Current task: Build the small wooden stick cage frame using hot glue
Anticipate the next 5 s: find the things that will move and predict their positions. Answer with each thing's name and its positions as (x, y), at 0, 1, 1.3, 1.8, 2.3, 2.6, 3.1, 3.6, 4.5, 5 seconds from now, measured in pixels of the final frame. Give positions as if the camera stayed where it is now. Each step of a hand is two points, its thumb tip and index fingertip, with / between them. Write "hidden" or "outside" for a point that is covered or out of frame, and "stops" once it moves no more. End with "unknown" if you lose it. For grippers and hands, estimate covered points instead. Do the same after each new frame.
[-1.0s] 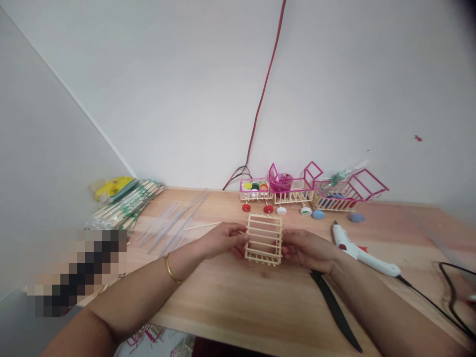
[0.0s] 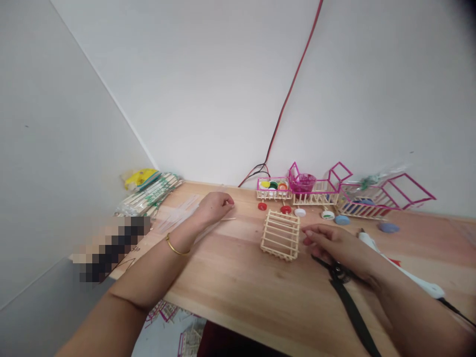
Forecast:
small wooden stick cage frame: (280, 235) (280, 235) (280, 235) (280, 235) (280, 235) (280, 235) (294, 240) (294, 240) (285, 239) (285, 239)
thin wooden stick: (223, 219) (256, 223) (261, 225) (275, 232) (286, 241) (284, 237) (290, 236) (308, 241) (286, 236) (285, 234)
left hand: (233, 207)/(233, 208) (263, 228)/(256, 223) (266, 227)/(258, 226) (280, 234)/(276, 236) (287, 245)/(285, 249) (284, 249)/(280, 255) (274, 242)/(273, 232) (286, 267)/(287, 218) (290, 272)/(276, 212) (289, 268)/(281, 216)
right hand: (303, 233)/(303, 237) (308, 224)/(304, 223) (306, 226)/(302, 224) (309, 225)/(303, 222) (293, 228)/(286, 223) (286, 225)/(280, 219) (293, 214)/(292, 217) (302, 223)/(301, 225) (282, 225)/(289, 229) (281, 227)/(287, 231)

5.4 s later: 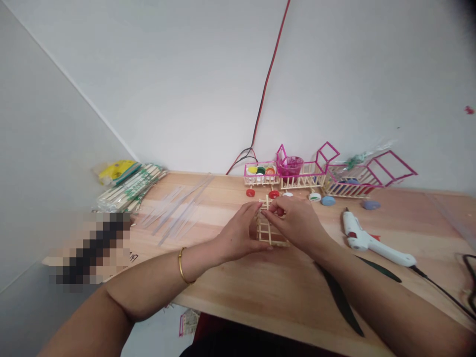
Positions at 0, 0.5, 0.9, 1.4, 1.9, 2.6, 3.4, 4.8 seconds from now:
thin wooden stick: (269, 219) (269, 219) (268, 219) (270, 227) (270, 227) (270, 227) (271, 228) (287, 236)
left hand: (273, 251)/(267, 203) (274, 251)/(265, 203) (275, 253)/(267, 204) (273, 254)/(266, 203) (274, 257)/(265, 203) (265, 201)/(272, 200) (266, 200)/(270, 202) (288, 237)/(291, 242)
right hand: (266, 211)/(273, 216) (267, 211)/(274, 218) (267, 210)/(275, 220) (270, 214)/(276, 226) (268, 214)/(278, 226) (268, 215)/(277, 226) (268, 215)/(277, 226) (274, 211)/(281, 225)

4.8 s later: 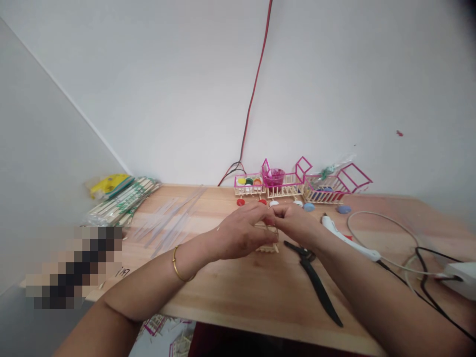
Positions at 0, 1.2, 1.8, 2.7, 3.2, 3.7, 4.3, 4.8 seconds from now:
thin wooden stick: (272, 239) (255, 231) (256, 226) (258, 231) (267, 304) (276, 347) (248, 240) (256, 228)
dark green pruning shears: (314, 269) (322, 266) (287, 234) (280, 243) (303, 307) (311, 343) (317, 266) (313, 262)
left hand: (273, 239)/(276, 244) (257, 231)/(255, 233) (256, 227)/(255, 229) (259, 232)/(258, 236) (277, 302)/(277, 311) (292, 354)/outside (244, 216)/(243, 217) (259, 208)/(256, 208)
right hand: (261, 217)/(268, 230) (334, 281)/(325, 255) (295, 251)/(277, 218) (285, 256)/(269, 226) (315, 318)/(294, 288) (326, 356)/(304, 330) (308, 260)/(315, 238) (265, 228)/(255, 224)

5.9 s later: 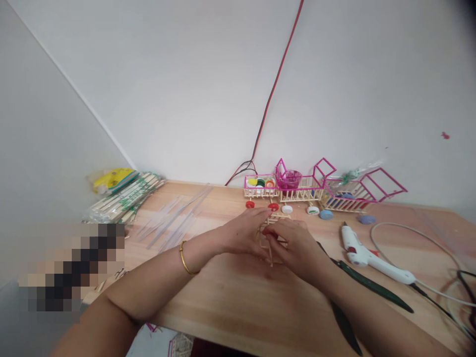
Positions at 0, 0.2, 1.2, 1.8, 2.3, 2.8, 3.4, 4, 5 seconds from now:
white hot glue gun: (367, 256) (367, 256) (367, 256) (367, 256) (367, 256) (367, 256) (367, 256) (367, 256) (320, 220)
left hand: (273, 263)/(282, 219) (274, 265)/(279, 210) (276, 266)/(278, 214) (277, 265)/(280, 213) (273, 265)/(282, 220) (270, 267)/(279, 217) (270, 266)/(279, 215) (269, 267)/(278, 217) (270, 263)/(283, 216)
right hand: (269, 236)/(265, 239) (269, 235)/(265, 238) (271, 230)/(266, 229) (301, 218)/(298, 216) (292, 228)/(293, 225) (314, 216)/(311, 217) (378, 193)/(375, 191) (369, 245)/(368, 239) (301, 231)/(305, 234)

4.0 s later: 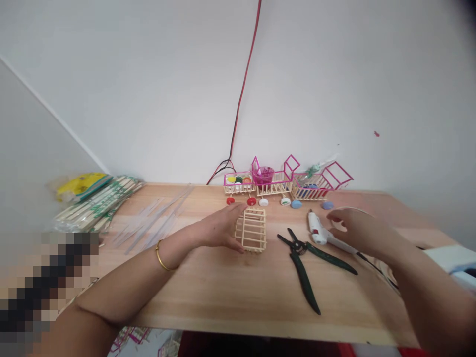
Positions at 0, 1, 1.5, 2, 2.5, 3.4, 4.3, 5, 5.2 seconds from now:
white hot glue gun: (326, 235) (285, 208) (280, 215) (277, 214) (278, 215) (282, 214) (279, 221) stops
right hand: (327, 226)/(327, 222) (271, 220)/(276, 222) (269, 224)/(270, 224) (267, 223)/(271, 226) (267, 223)/(270, 225) (271, 222)/(274, 224) (267, 229)/(269, 230) (270, 233)/(270, 233) (270, 234)/(270, 234)

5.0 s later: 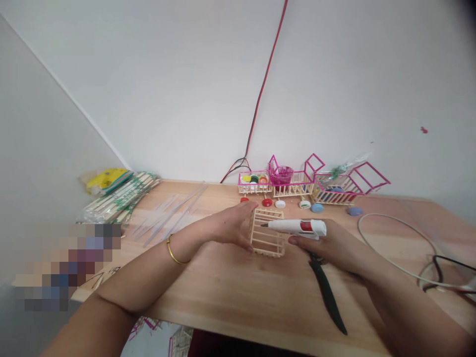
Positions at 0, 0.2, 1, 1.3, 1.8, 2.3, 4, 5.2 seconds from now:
right hand: (289, 237)/(288, 238) (289, 238)/(288, 238) (290, 237)/(293, 240) (292, 239)/(296, 241) (291, 243)/(297, 247) (291, 244)/(299, 249) unknown

